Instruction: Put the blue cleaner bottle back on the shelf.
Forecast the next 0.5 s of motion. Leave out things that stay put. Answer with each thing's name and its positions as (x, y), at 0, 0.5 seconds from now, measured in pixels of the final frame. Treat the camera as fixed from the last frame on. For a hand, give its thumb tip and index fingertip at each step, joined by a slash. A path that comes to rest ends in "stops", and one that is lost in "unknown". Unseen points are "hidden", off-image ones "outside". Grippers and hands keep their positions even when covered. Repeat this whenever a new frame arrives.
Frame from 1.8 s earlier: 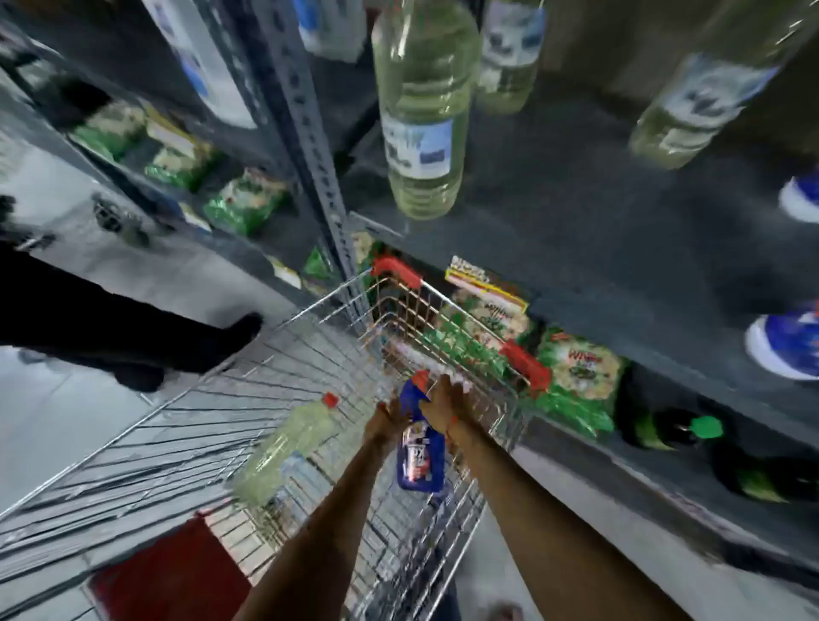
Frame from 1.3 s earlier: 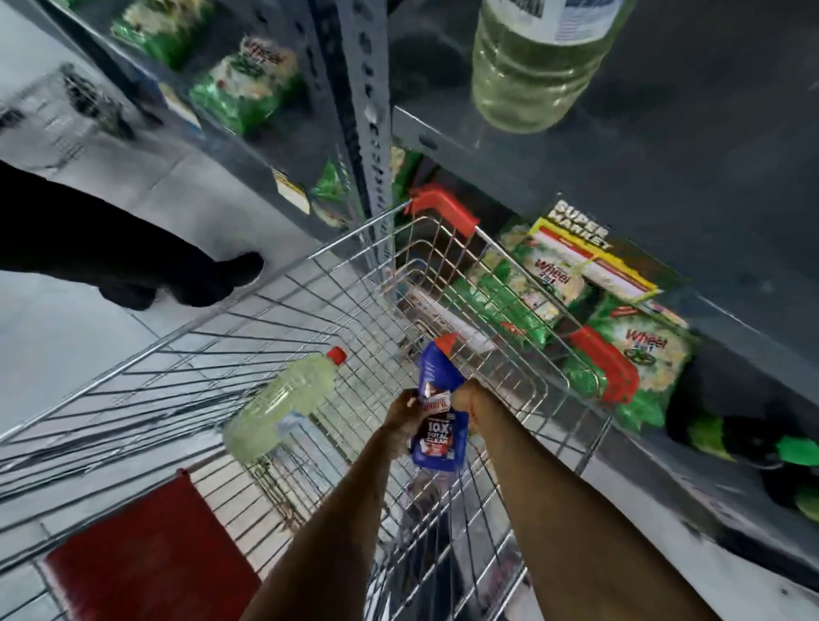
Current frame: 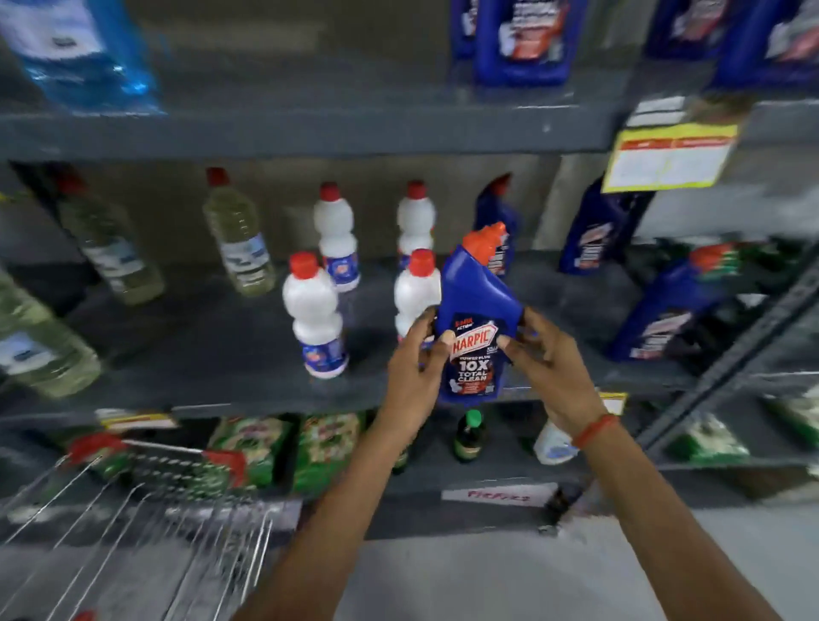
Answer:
blue Harpic cleaner bottle: (475, 320) (529, 304)
left hand: (446, 336)/(442, 310) (512, 317)/(500, 301)
right hand: (503, 345)/(505, 317) (548, 323)/(552, 298)

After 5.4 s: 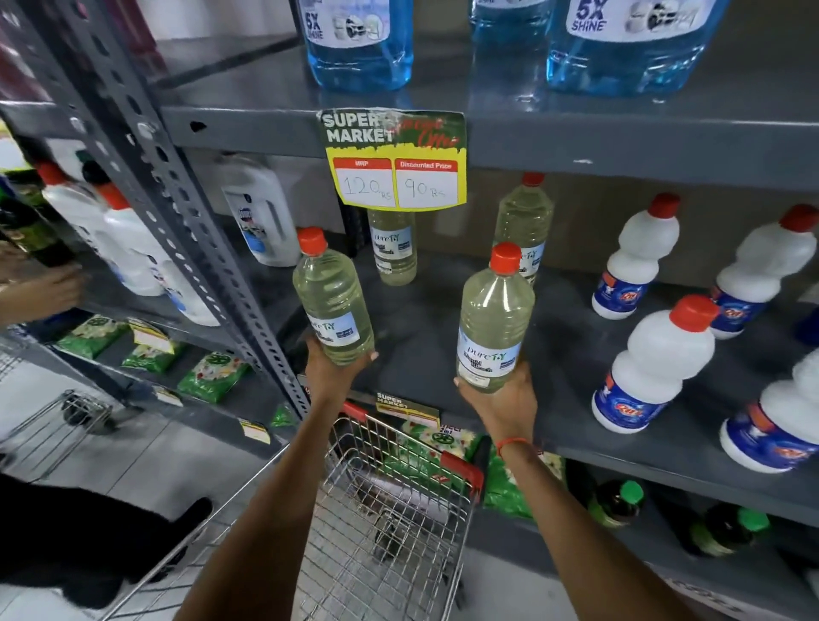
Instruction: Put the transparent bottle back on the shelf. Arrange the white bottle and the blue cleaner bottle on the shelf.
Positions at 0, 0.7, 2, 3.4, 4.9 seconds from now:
white bottle with red cap: (654, 366) (654, 366) (654, 366) (633, 361) (707, 381)
white bottle with red cap: (783, 414) (783, 414) (783, 414) (784, 392) (801, 400)
left hand: (375, 354)/(319, 329) (376, 355)/(324, 333) (409, 359)/(321, 340) (659, 428)/(608, 389) outside
right hand: (455, 383)/(500, 367) (463, 387)/(509, 366) (476, 388)/(538, 351) (738, 453)/(791, 425) outside

